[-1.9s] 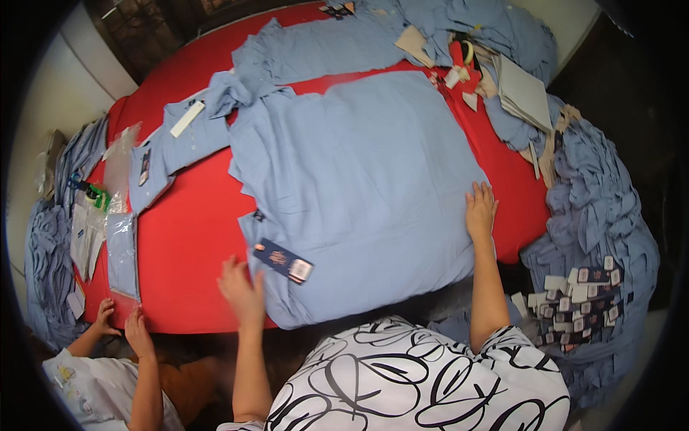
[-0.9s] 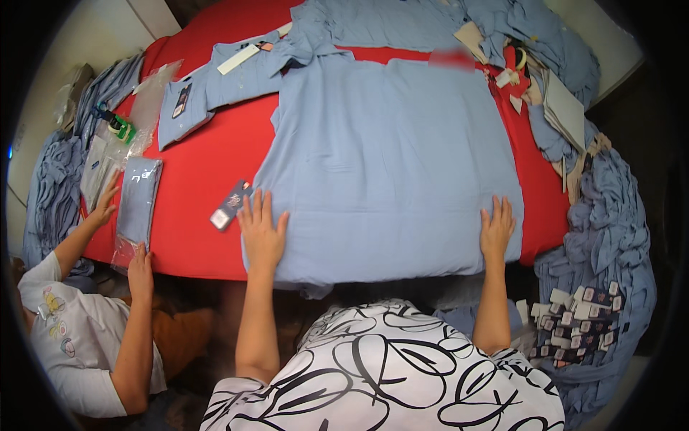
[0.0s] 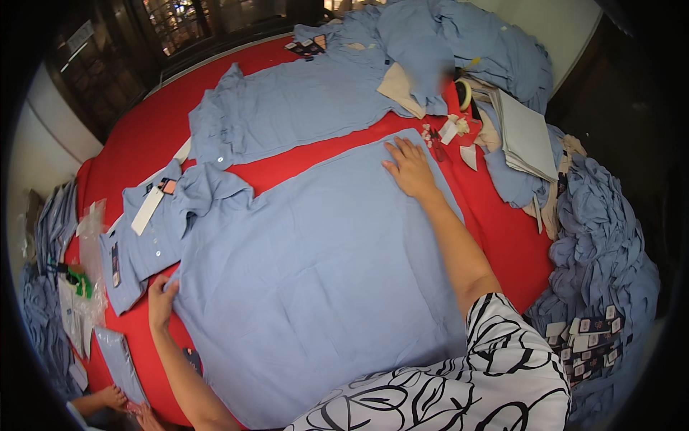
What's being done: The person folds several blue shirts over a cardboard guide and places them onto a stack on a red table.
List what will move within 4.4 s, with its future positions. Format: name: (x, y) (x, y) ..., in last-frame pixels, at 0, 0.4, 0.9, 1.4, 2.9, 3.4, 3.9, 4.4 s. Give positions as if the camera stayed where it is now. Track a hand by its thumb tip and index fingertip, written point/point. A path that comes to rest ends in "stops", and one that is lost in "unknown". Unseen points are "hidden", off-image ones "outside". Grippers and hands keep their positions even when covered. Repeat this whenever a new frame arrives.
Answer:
light blue shirt with navy tag: (318, 275) (323, 268) (330, 273) (339, 276) (314, 308) (320, 320) (325, 290) (316, 330)
cardboard sheet: (526, 134) (526, 134) (529, 132) (539, 130) (237, 333) (237, 333) (193, 338) (193, 338)
left hand: (176, 283)/(175, 287) (174, 270)/(171, 279) (166, 269)/(163, 276) (233, 369)/(221, 362) (215, 387)/(208, 383) (226, 367)/(207, 359) (249, 342)/(216, 330) (248, 346)/(214, 335)
right hand: (387, 162)/(390, 142) (469, 121)/(479, 111) (510, 137)/(515, 137) (525, 138)/(532, 139) (253, 278)/(235, 273) (252, 280)/(235, 274) (251, 201)/(248, 188) (221, 328)/(203, 307)

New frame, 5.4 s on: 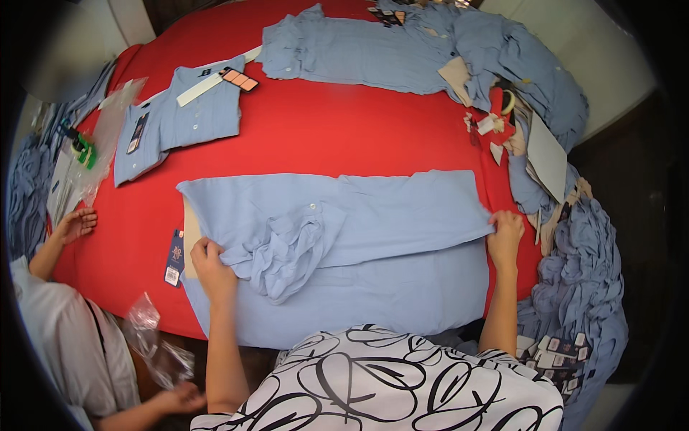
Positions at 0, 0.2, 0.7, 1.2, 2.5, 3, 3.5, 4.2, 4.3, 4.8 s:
light blue shirt with navy tag: (350, 248) (351, 250) (311, 257) (311, 257) (301, 273) (312, 262) (288, 275) (334, 226) (339, 226) (345, 224)
left hand: (220, 259)/(219, 250) (225, 260)/(220, 229) (241, 262)/(222, 233) (241, 258)/(218, 233) (234, 254)/(217, 238) (231, 263)/(214, 234) (202, 211)/(218, 223) (222, 218)/(215, 211) (218, 212)/(212, 206) (204, 208)/(199, 202)
right hand: (493, 230)/(492, 215) (465, 218)/(473, 193) (451, 191)/(467, 179) (457, 187)/(471, 176) (328, 272)/(299, 264) (310, 360)/(324, 349) (265, 346)/(285, 346) (429, 290)/(434, 283) (459, 259)/(460, 259) (468, 258)/(469, 254)

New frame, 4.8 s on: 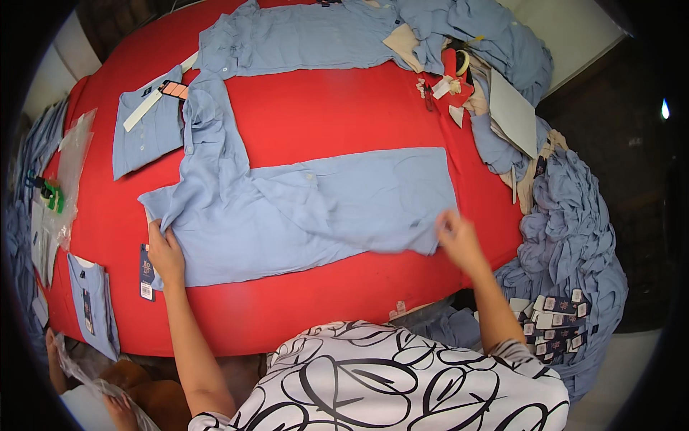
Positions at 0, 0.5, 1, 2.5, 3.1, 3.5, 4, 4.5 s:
light blue shirt with navy tag: (301, 215) (305, 216) (270, 213) (304, 206) (283, 209) (262, 212) (257, 212) (203, 223)
left hand: (166, 227)/(161, 222) (161, 227)/(157, 223) (173, 223)/(170, 213) (271, 247)/(268, 216) (281, 239)/(271, 219) (249, 223)/(250, 213) (349, 205)/(340, 200) (162, 226)/(153, 223)
right hand: (441, 228)/(441, 224) (418, 182)/(429, 166) (256, 113)/(228, 103) (444, 201)/(461, 188) (399, 190)/(404, 174) (360, 193)/(364, 184) (358, 201)/(357, 200) (347, 222)/(335, 212)

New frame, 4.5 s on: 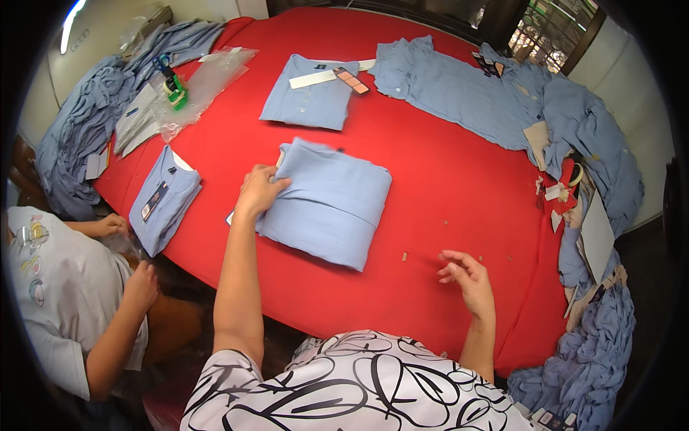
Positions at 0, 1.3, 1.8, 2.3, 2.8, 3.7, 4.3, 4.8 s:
light blue shirt with navy tag: (326, 203) (357, 235) (376, 239) (374, 241) (380, 240) (380, 230) (377, 234) (378, 236)
left hand: (289, 183)/(279, 175) (309, 244)/(298, 245) (326, 245)/(317, 232) (325, 253)/(314, 252) (389, 179)/(372, 170) (329, 247)/(327, 245) (327, 246)/(325, 255) (332, 255)/(322, 251)
right hand: (450, 266)/(443, 254) (423, 243)/(421, 227) (356, 260)/(357, 236) (367, 203)/(385, 178) (429, 244)/(446, 238) (413, 277)/(416, 275) (404, 274)/(409, 282) (398, 279)/(422, 273)

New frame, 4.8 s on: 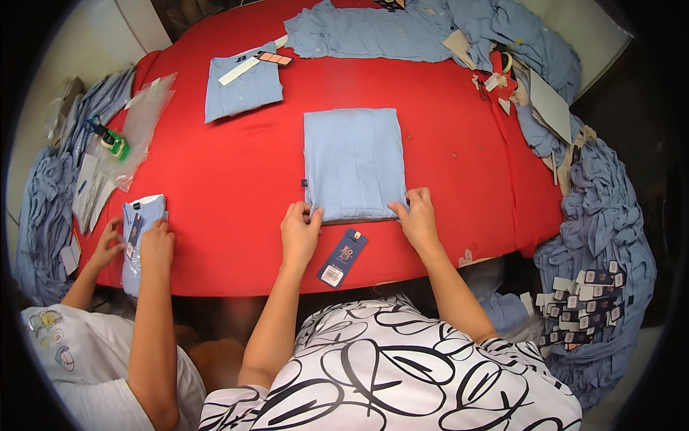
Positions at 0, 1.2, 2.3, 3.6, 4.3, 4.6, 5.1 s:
light blue shirt with navy tag: (354, 164) (344, 185) (330, 89) (238, 88) stops
light blue shirt with white tag: (371, 34) (371, 34) (371, 34) (377, 32) (356, 221) (373, 218) (509, 192)
folded light blue shirt: (243, 83) (243, 83) (239, 81) (174, 111) stops
left hand: (320, 209)/(310, 211) (296, 135)/(291, 126) (292, 64)/(285, 58) (306, 101)/(308, 98) (219, 286)/(226, 280) (303, 282)/(275, 273) (343, 300)/(337, 287)
right hand: (390, 204)/(407, 190) (386, 131)/(392, 122) (359, 81)/(368, 59) (359, 62)/(367, 66) (458, 226)/(467, 219) (359, 151)/(355, 134) unknown

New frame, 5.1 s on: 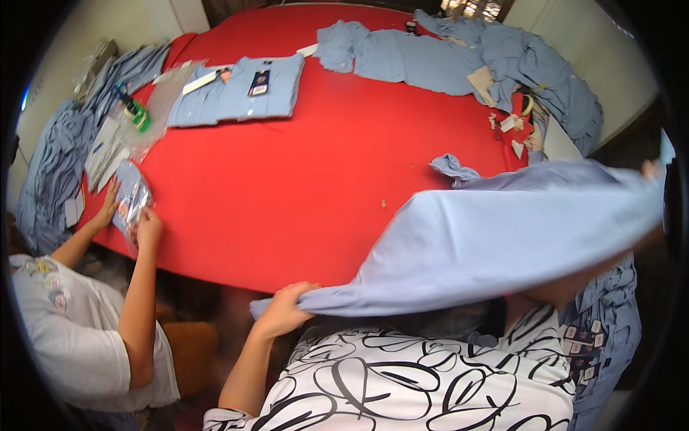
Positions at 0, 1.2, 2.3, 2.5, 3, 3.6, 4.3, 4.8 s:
light blue shirt with white tag: (490, 237) (389, 175) (364, 196) (363, 188) (359, 185) (357, 185) (355, 193) (355, 192)
cardboard sheet: (560, 142) (560, 142) (560, 142) (560, 142) (570, 157) (565, 151) stops
left hand: (317, 308)/(315, 295) (262, 261)/(251, 254) (257, 154)/(253, 140) (264, 148)/(260, 143) (269, 145)/(260, 142) (264, 221)/(252, 206) (241, 223)/(235, 232) (242, 234)/(234, 235)
right hand: (662, 180)/(656, 169) (478, 266)/(483, 258) (467, 137)/(477, 125) (508, 132)/(513, 124) (548, 147)/(561, 150) (554, 147)/(554, 148) (554, 169)/(553, 156) (554, 169)/(553, 156)

